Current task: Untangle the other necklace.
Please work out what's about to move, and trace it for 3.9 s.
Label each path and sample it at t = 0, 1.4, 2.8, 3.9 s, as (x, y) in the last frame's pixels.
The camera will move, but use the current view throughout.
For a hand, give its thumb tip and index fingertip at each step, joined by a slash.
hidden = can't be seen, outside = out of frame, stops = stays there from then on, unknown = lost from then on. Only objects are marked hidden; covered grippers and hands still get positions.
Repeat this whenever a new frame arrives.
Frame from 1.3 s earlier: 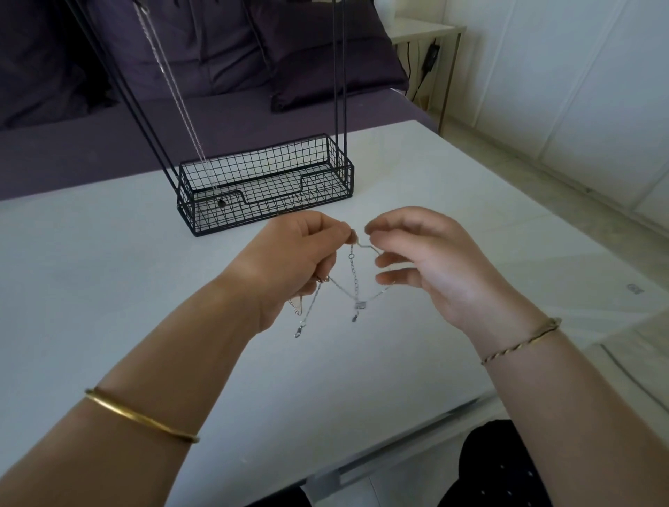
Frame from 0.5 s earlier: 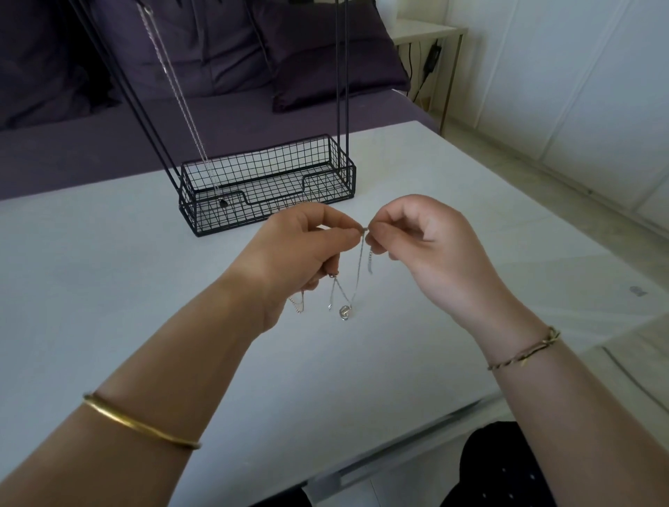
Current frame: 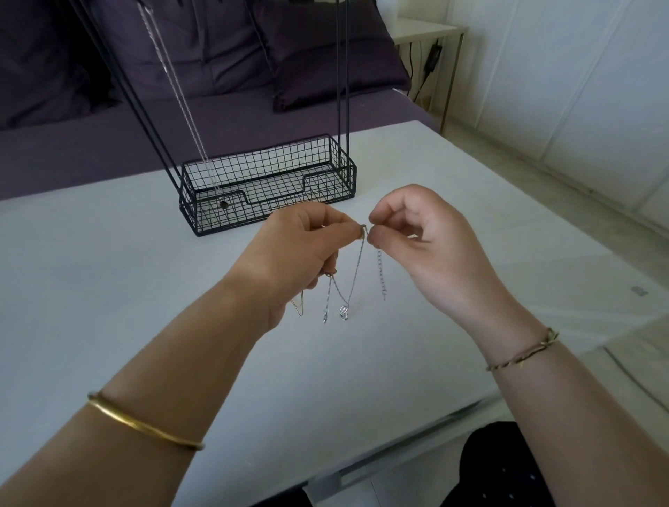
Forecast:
tangled thin chain necklaces: (345, 277) (353, 282) (355, 275) (364, 287)
left hand: (359, 225)/(360, 237) (359, 231)/(358, 237) (365, 231)/(369, 238) (371, 218)/(385, 223)
right hand: (369, 229)/(370, 220) (373, 232)/(365, 236) (379, 235)/(374, 243) (380, 243)/(389, 253)

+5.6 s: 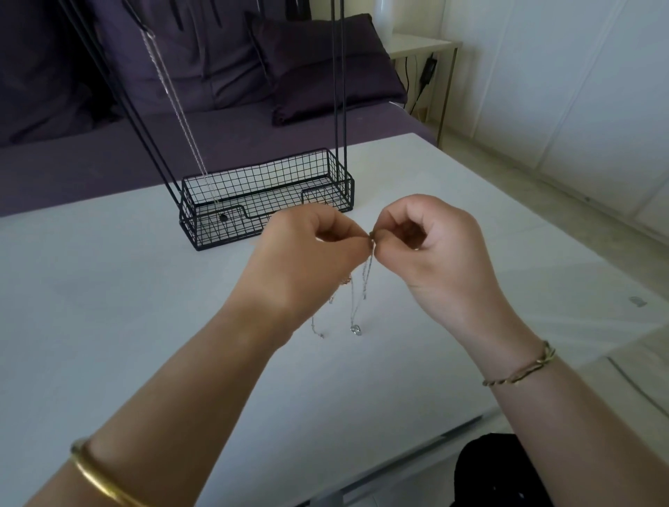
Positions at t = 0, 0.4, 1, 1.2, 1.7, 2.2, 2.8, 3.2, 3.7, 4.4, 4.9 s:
tangled thin chain necklaces: (353, 282) (349, 284) (356, 276) (361, 280) (360, 279) (360, 282) (353, 286) (356, 298) (362, 282) (360, 279) (363, 268)
left hand: (366, 241)/(368, 246) (357, 243)/(362, 247) (365, 243)/(369, 241) (372, 239)/(372, 248) (366, 236)/(370, 242) (365, 243)/(366, 250) (361, 247)/(355, 253) (360, 256)/(354, 258) (363, 248)/(360, 252) (360, 245)/(358, 253) (360, 243)/(363, 242)
right hand: (376, 240)/(372, 241) (367, 245)/(364, 247) (376, 231)/(372, 236) (376, 231)/(370, 239) (381, 233)/(371, 236) (374, 241)/(374, 243) (373, 246)/(374, 240) (372, 260)/(362, 259) (383, 245)/(378, 245) (375, 242)/(374, 242) (392, 239)/(380, 233)

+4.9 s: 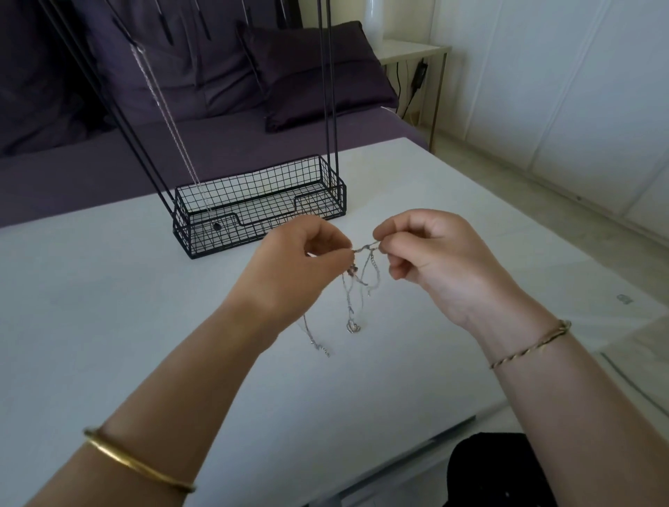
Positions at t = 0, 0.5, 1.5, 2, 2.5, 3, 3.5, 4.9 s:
tangled thin chain necklaces: (354, 274) (349, 275) (338, 273) (329, 268) (321, 267) (328, 271) (322, 275) (337, 260)
left hand: (351, 249)/(354, 248) (338, 245)/(355, 249) (330, 243)/(325, 249) (316, 235)/(311, 240) (324, 242)/(328, 241) (338, 237)/(345, 242) (326, 232)/(331, 242) (321, 214)/(327, 221)
right hand: (383, 245)/(371, 239) (378, 245)/(360, 241) (382, 251)/(378, 256) (383, 237)/(379, 244) (385, 222)/(399, 226) (382, 246)/(391, 233) (343, 250)/(342, 263) (374, 242)/(377, 256)

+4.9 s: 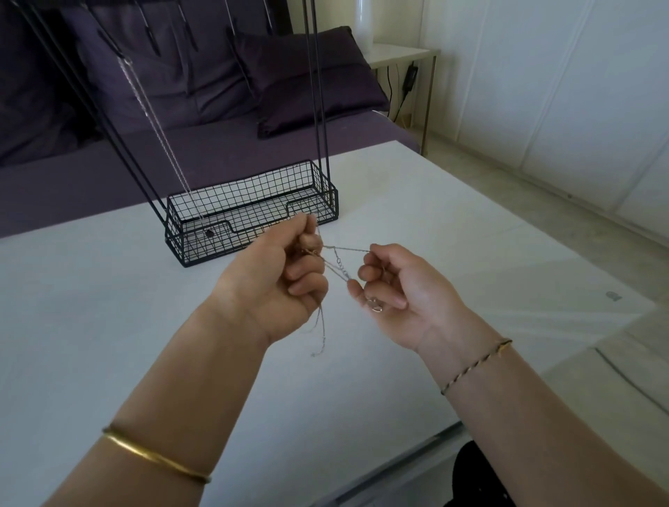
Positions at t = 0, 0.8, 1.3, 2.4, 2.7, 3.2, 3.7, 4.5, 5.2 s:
tangled thin chain necklaces: (328, 266) (328, 268) (325, 276) (338, 290) (330, 290) (319, 282) (337, 275) (332, 253) (331, 260)
left hand: (311, 220)/(317, 228) (322, 237)/(339, 212) (321, 251)/(344, 226) (340, 262)/(363, 209) (329, 252)/(338, 194) (306, 228)/(287, 163) (300, 261)/(297, 188) (307, 243)/(292, 144) (292, 255)/(314, 229)
right hand: (365, 246)/(367, 261) (340, 270)/(344, 275) (364, 234)/(359, 237) (362, 250)/(339, 258) (361, 257)/(348, 243) (370, 256)/(364, 258) (399, 221)/(384, 250) (399, 235)/(411, 256) (460, 203)/(441, 223)

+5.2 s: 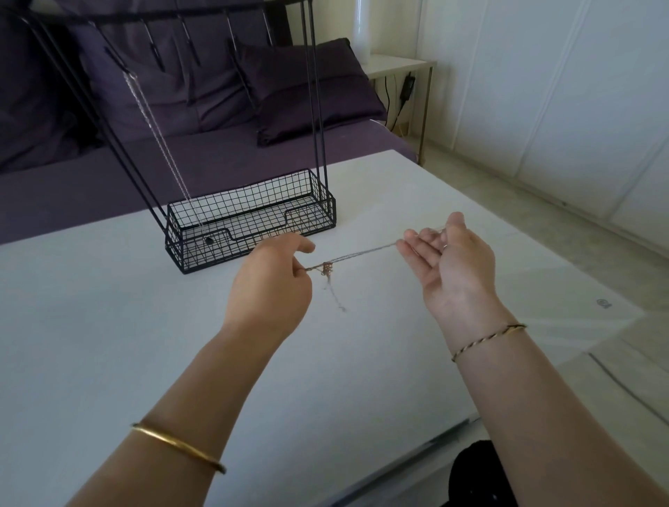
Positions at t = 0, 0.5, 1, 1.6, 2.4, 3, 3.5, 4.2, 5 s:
tangled thin chain necklaces: (328, 268) (338, 270) (331, 272) (333, 278) (336, 283) (353, 268) (362, 260) (356, 271) (343, 265)
left hand: (290, 263)/(311, 237) (332, 261)/(338, 265) (321, 274)/(323, 270) (304, 278)/(316, 281) (324, 264)/(331, 271) (312, 245)/(319, 240) (361, 249)/(364, 250) (356, 262)/(361, 266) (339, 255)/(351, 259)
right hand: (454, 213)/(435, 232) (447, 206)/(446, 225) (447, 204)/(437, 230) (444, 198)/(438, 227) (434, 193)/(421, 242) (361, 233)/(373, 267) (388, 206)/(386, 251) (388, 241)/(377, 240) (373, 235)/(370, 238)

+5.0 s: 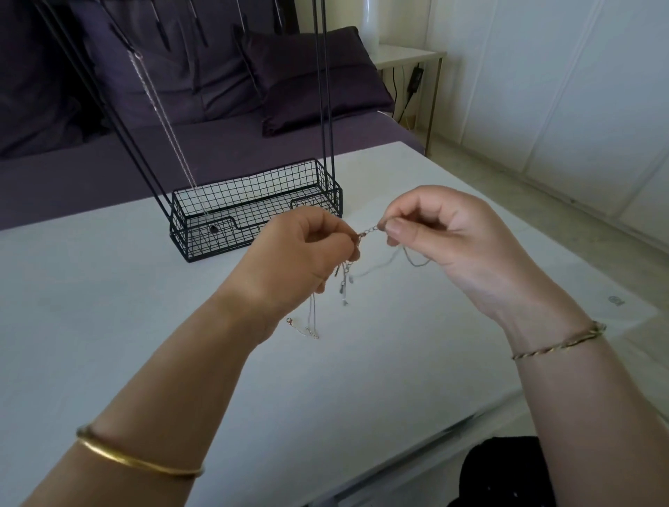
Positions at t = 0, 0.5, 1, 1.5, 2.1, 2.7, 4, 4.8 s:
tangled thin chain necklaces: (351, 255) (362, 265) (353, 284) (318, 278) (329, 252) (323, 254) (336, 285) (331, 278)
left hand: (347, 245)/(359, 249) (359, 273)/(368, 261) (349, 294)/(355, 281) (290, 283)/(314, 257) (285, 273)/(320, 234) (290, 274)/(327, 233) (326, 276)/(329, 277) (327, 249)/(337, 251)
right hand: (383, 224)/(380, 228) (400, 197)/(398, 201) (429, 180)/(427, 186) (450, 262)/(441, 265) (427, 257)/(417, 250) (343, 251)/(342, 257) (345, 286)/(351, 291) (337, 293)/(322, 295)

